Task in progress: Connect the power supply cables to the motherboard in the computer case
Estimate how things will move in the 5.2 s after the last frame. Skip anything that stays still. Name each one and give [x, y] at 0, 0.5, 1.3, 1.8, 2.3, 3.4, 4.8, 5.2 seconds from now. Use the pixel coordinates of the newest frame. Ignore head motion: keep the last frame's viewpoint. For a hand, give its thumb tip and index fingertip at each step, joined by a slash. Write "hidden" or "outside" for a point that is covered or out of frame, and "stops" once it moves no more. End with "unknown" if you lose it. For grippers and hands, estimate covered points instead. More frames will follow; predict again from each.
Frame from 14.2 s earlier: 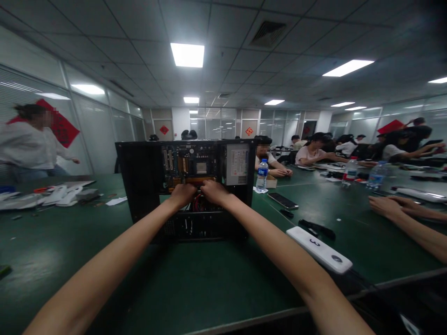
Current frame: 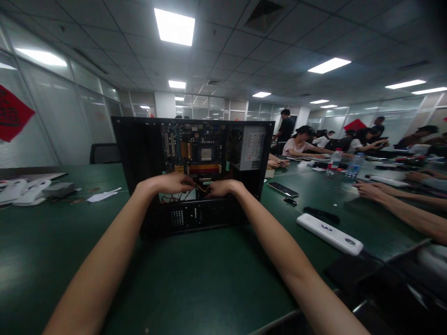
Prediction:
multicolored power cable bundle with black connector: [199, 188] [205, 179] [204, 184] [207, 177] [204, 171] [211, 174] [204, 166] [205, 185]
left hand: [192, 190]/[194, 190] [198, 183]/[201, 174] [201, 183]/[205, 167] [202, 177]/[204, 154] [199, 172]/[205, 150] [200, 165]/[205, 147] [196, 154]/[201, 146] [200, 175]/[206, 174]
right hand: [206, 199]/[208, 198] [204, 151]/[207, 158] [188, 170]/[197, 175] [194, 165]/[201, 166] [199, 156]/[198, 145] [199, 163]/[193, 145] [211, 154]/[198, 142] [218, 176]/[214, 177]

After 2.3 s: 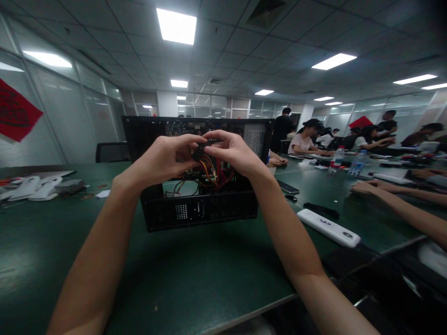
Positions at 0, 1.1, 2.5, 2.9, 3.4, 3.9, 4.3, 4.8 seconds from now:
multicolored power cable bundle with black connector: [207, 165] [213, 168] [206, 161] [207, 180] [209, 185] stops
left hand: [202, 166]/[207, 145] [203, 160]/[208, 143] [199, 150]/[204, 143] [202, 171]/[208, 170] [202, 178]/[206, 181] stops
right hand: [202, 151]/[201, 141] [202, 158]/[196, 141] [213, 150]/[200, 139] [220, 172]/[216, 173] [218, 181]/[215, 179] stops

